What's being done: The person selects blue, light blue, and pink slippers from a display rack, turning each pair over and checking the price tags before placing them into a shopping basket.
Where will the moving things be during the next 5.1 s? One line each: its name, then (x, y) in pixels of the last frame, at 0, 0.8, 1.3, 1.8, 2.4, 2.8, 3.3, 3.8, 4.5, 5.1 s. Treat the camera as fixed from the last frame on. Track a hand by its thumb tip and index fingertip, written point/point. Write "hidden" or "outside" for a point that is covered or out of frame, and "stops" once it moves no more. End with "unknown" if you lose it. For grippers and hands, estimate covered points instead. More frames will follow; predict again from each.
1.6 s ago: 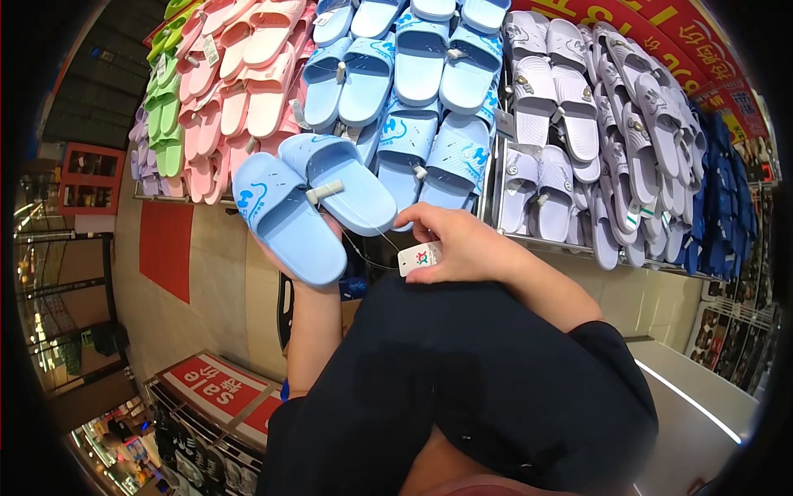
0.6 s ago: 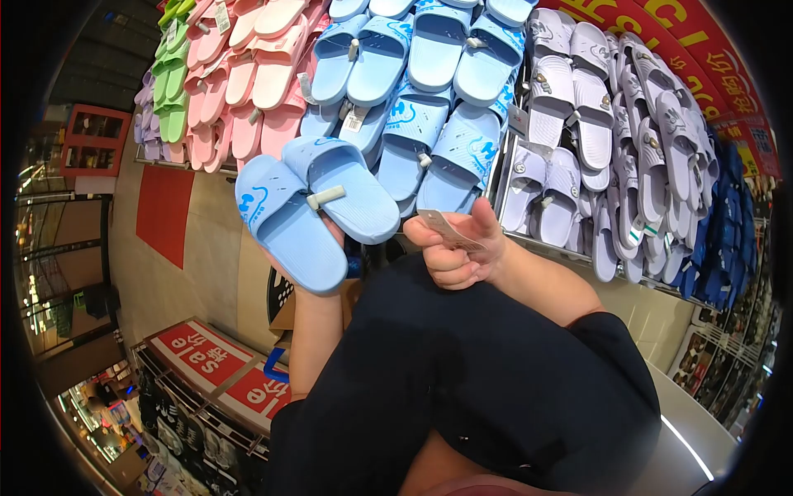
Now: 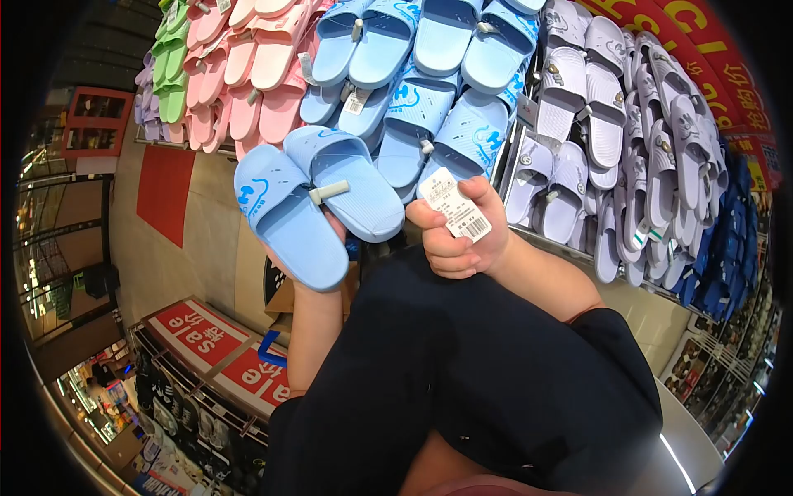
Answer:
light blue slippers with cartoon print: (317, 205) (350, 196) (304, 227) (321, 238) (327, 224) stops
light blue ribbed slippers with square badge: hidden outside outside outside outside outside outside (388, 44) (295, 201) (301, 208)
left hand: (257, 203)/(272, 156) (255, 238)/(278, 223) (280, 269)/(294, 251) (314, 240)/(309, 238) (330, 234)/(327, 230) (340, 242)/(343, 238) (331, 264)/(337, 256) (309, 245)/(314, 147) (237, 195)/(289, 137) (245, 187)/(286, 139)
right hand: (470, 178)/(450, 222) (350, 162)/(353, 144) (304, 260)/(300, 214) (356, 250)/(353, 231) (420, 207)/(419, 189) outside outside (432, 64)/(433, 55) (332, 259)/(329, 217) (377, 40)/(368, 58)

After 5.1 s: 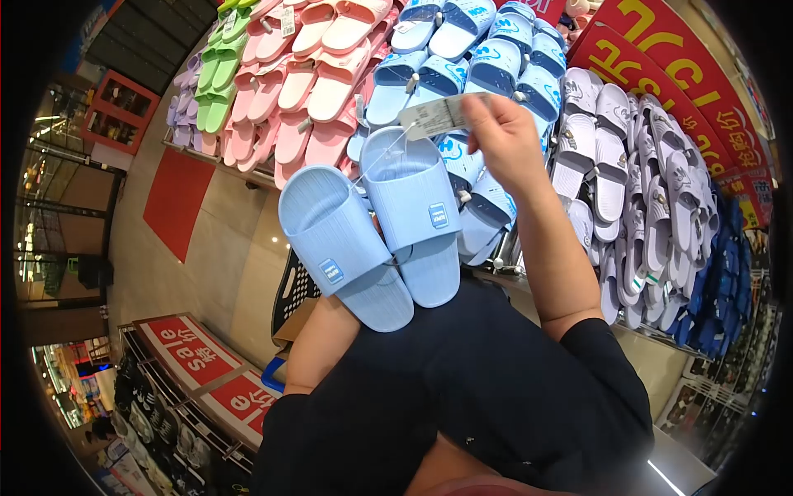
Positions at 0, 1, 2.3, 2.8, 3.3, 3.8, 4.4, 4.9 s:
light blue ribbed slippers with square badge: (372, 229) (363, 223) (431, 210) (339, 279) (336, 314) (318, 274) (343, 284) (343, 284)
left hand: (327, 199)/(364, 167) (325, 205)/(362, 175) (398, 234)/(368, 196) (336, 318)/(318, 276) (327, 339)/(318, 314) (320, 293)/(319, 294) (366, 293)/(362, 288) (364, 282)/(362, 275)
right hand: (466, 101)/(451, 113) (472, 243)/(452, 235) (442, 205)/(431, 177) (355, 275)/(330, 281) (341, 305)/(325, 313) (374, 274)/(366, 267) (504, 171)/(503, 161) (506, 88)/(518, 99)

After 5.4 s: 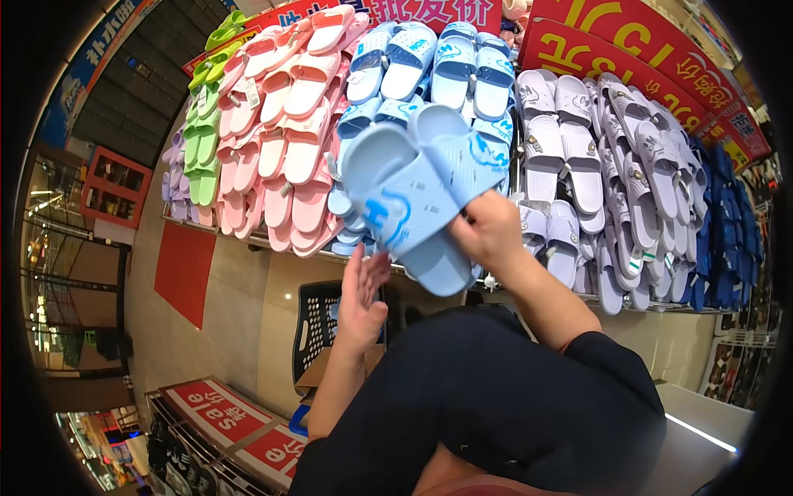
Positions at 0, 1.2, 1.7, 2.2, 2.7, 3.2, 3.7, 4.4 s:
light blue 'Hi Bear' slippers: (424, 192) (351, 270) (344, 290) (322, 286) (330, 280) (328, 283) (303, 334) (345, 323)
left hand: (382, 306)/(359, 245) (334, 293)/(321, 287) (331, 313)/(311, 303) (303, 306)/(283, 298) (313, 298)/(294, 291) (313, 300)/(298, 292) (284, 346)/(281, 346) (314, 328)/(323, 318)
right hand: (447, 216)/(460, 213) (447, 250)/(440, 229) (438, 261)/(428, 253) (468, 257)/(418, 260) (440, 291)/(417, 259) (431, 278)/(410, 262) (392, 315)/(383, 295) (395, 303)/(391, 293)

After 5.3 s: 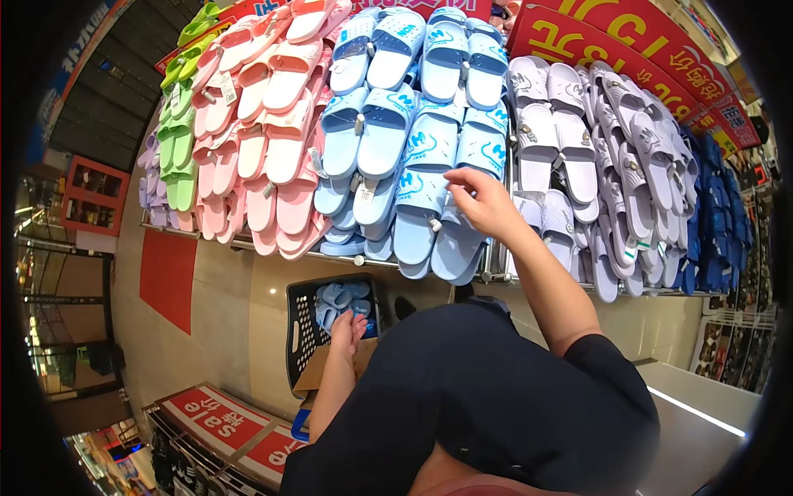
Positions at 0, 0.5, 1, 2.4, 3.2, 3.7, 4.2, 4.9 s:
light blue perforated 'NOA' slippers: (375, 50) (375, 50) (368, 44) (379, 289) (305, 345) (294, 373) (316, 379) (297, 373)
left hand: (349, 312)/(353, 311) (353, 341)/(357, 337) (359, 359)/(362, 355) (384, 300)/(370, 290) (310, 357)/(295, 346) (292, 366)/(280, 355) (294, 369)/(280, 357) (286, 365)/(277, 354)
right hand: (453, 189)/(448, 177) (378, 95)/(384, 71) (345, 57)/(367, 39) (436, 302)/(420, 296) (397, 330)/(389, 305) (405, 318)/(408, 309) (419, 283)/(402, 319) (411, 315)/(375, 294)

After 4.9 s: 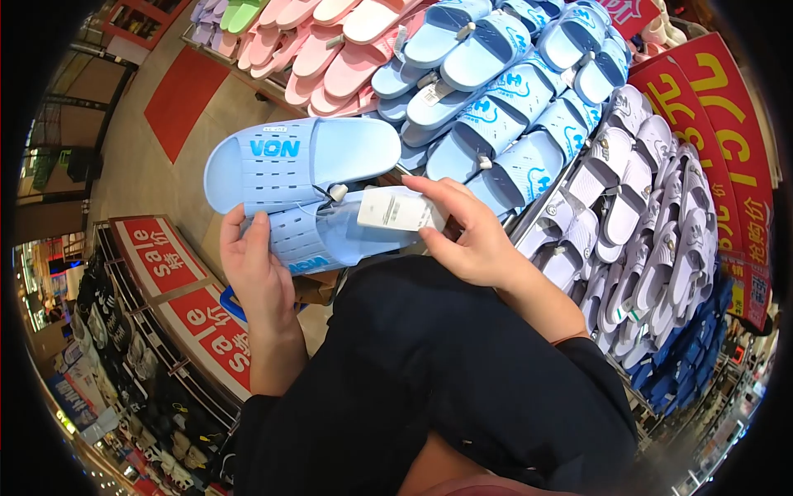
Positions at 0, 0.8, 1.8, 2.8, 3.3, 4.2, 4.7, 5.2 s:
light blue perforated 'NOA' slippers: (310, 188) (301, 223) (222, 117) stops
black shopping basket with blue handle: (312, 288) (312, 288) (312, 288) (290, 224) (282, 208) (221, 165) (213, 134) (219, 134)
left hand: (257, 216)/(254, 198) (274, 209)/(276, 205) (316, 227)/(313, 224) (260, 315)/(236, 315) (266, 284)/(243, 294) (243, 194)/(240, 196) (206, 170)/(209, 180) (170, 198)/(172, 200)
right hand: (430, 230)/(407, 185) (408, 221)/(400, 204) (415, 213)/(408, 199) (418, 225)/(407, 215) (412, 232)/(400, 224) (274, 165)/(275, 158) (331, 8)/outside outside

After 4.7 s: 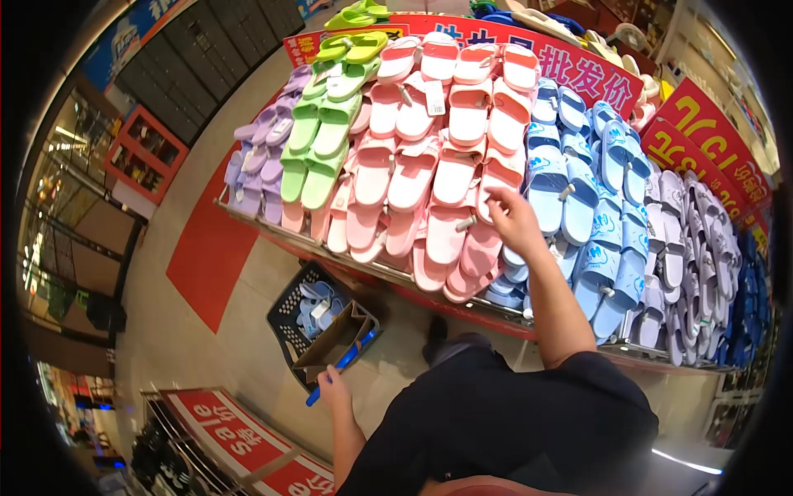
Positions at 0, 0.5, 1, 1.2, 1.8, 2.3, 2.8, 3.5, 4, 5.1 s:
pink slippers with white lettering: (498, 66) (498, 66) (494, 62) (492, 61) (443, 78) (390, 206) (417, 196) (446, 192) (426, 185) (453, 182)
black shopping basket with blue handle: (321, 325) (306, 321) (297, 328) (296, 332) (289, 286) stops
left hand: (331, 365)/(332, 374) (270, 391)/(272, 392) (260, 389)/(263, 392) (250, 390)/(252, 394) (309, 210)/(307, 179) (369, 188)/(408, 193) (387, 236)/(397, 211) (399, 250)/(411, 229) (392, 196)/(397, 179) (421, 249)/(415, 173)
right hand: (492, 200)/(488, 187) (505, 69)/(511, 63) (477, 59)/(508, 55) (487, 55)/(502, 50) (464, 85)/(471, 78) (402, 229)/(412, 195) (429, 199)/(436, 196) (469, 199)/(470, 188) (427, 202)/(432, 186) (454, 179)/(431, 173)

